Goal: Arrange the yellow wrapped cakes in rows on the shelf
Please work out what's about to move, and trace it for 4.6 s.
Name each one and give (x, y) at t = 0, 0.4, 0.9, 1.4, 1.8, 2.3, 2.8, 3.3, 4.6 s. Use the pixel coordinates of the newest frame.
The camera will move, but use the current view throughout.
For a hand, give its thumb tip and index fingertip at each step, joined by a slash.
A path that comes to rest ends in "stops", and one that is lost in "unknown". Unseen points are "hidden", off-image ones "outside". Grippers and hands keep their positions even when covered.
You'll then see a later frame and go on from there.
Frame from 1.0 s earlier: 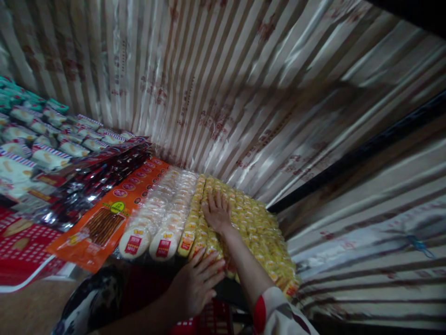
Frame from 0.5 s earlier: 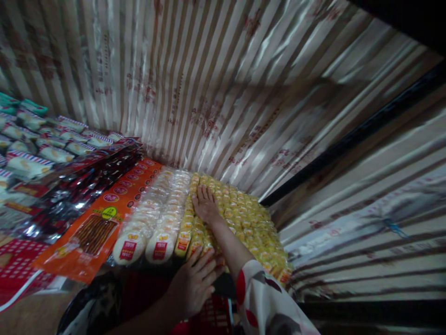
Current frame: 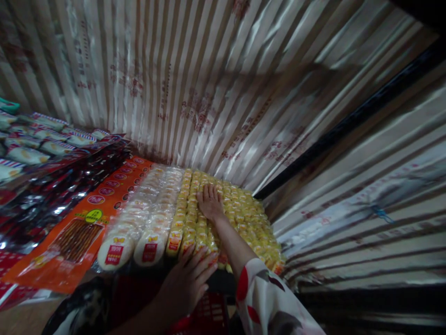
left hand: (207, 286)/(219, 269) (208, 285)/(218, 268) (208, 285)/(219, 268) (208, 285)/(219, 268) (206, 285)/(219, 270) (207, 285)/(219, 270) (209, 286)/(219, 270) (208, 289)/(219, 270) (161, 321)/(176, 304)
right hand: (200, 194)/(207, 187) (197, 185)/(204, 180) (208, 190)/(216, 185) (205, 188)/(213, 183) (220, 191)/(228, 188) (229, 197)/(238, 194) (237, 201)/(245, 199) (218, 202)/(220, 191) (208, 285)/(207, 265)

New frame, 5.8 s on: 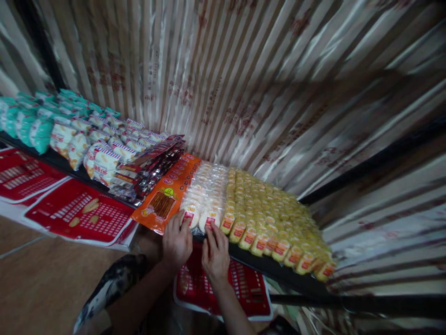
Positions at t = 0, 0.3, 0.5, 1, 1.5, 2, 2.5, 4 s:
left hand: (187, 228)/(193, 218) (189, 228)/(193, 219) (188, 224)/(192, 218) (189, 216)/(191, 211) (187, 216)/(191, 209) (185, 211)/(190, 210) (186, 208)/(190, 209) (192, 176)/(196, 180)
right hand: (208, 242)/(206, 226) (206, 241)/(207, 226) (206, 242)/(207, 227) (212, 238)/(211, 225) (185, 193)/(185, 185) (196, 208)/(199, 193) (195, 211)/(201, 197) (196, 218)/(205, 204)

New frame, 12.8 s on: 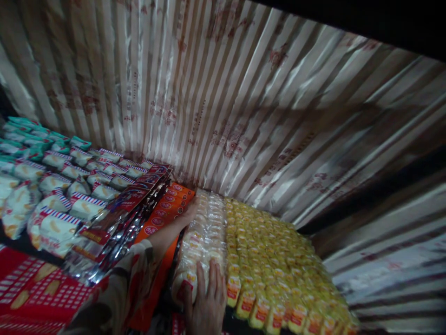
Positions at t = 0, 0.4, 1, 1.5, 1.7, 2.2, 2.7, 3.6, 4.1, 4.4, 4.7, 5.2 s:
right hand: (187, 284)/(200, 265) (187, 285)/(200, 265) (187, 285)/(199, 265) (187, 287)/(201, 264) (186, 287)/(200, 265) (184, 288)/(196, 265) (181, 288)/(181, 278) (159, 209)/(166, 201) (161, 210)/(169, 202) (161, 209)/(168, 200) (163, 202)/(171, 195) (167, 200)/(177, 195)

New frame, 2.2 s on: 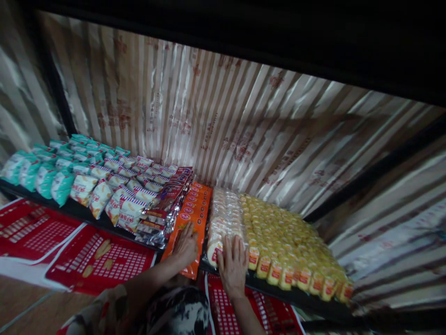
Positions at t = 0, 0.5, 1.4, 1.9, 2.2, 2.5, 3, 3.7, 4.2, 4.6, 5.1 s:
left hand: (194, 243)/(199, 235) (194, 238)/(199, 233) (195, 243)/(198, 226) (194, 242)/(198, 226) (192, 242)/(198, 226) (194, 243)/(198, 226) (197, 244)/(197, 225) (196, 242)/(197, 227) (194, 242)/(198, 229) (194, 239)/(198, 231) (168, 264)/(179, 250)
right hand: (220, 252)/(226, 238) (219, 250)/(217, 244) (189, 202)/(193, 196) (191, 202)/(195, 197) (190, 201)/(195, 195) (191, 197)/(196, 191) (193, 196)/(200, 191) (194, 201)/(196, 193) (194, 239)/(193, 230) (195, 247)/(196, 238) (174, 268)/(177, 255)

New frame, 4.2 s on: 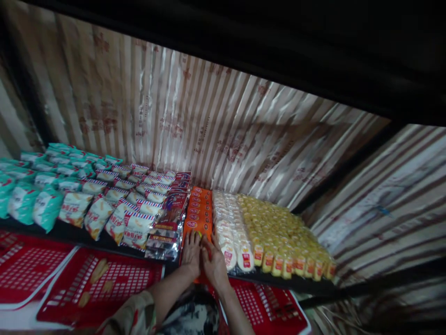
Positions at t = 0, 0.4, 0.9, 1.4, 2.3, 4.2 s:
left hand: (203, 250)/(205, 236) (204, 247)/(206, 238) (185, 279)/(193, 261) outside/(175, 306) (99, 325)/(119, 307) (179, 211)/(176, 202)
right hand: (206, 248)/(203, 238) (208, 256)/(206, 246) (192, 282)/(191, 267) outside/(172, 316) (161, 279)/(163, 263) unknown

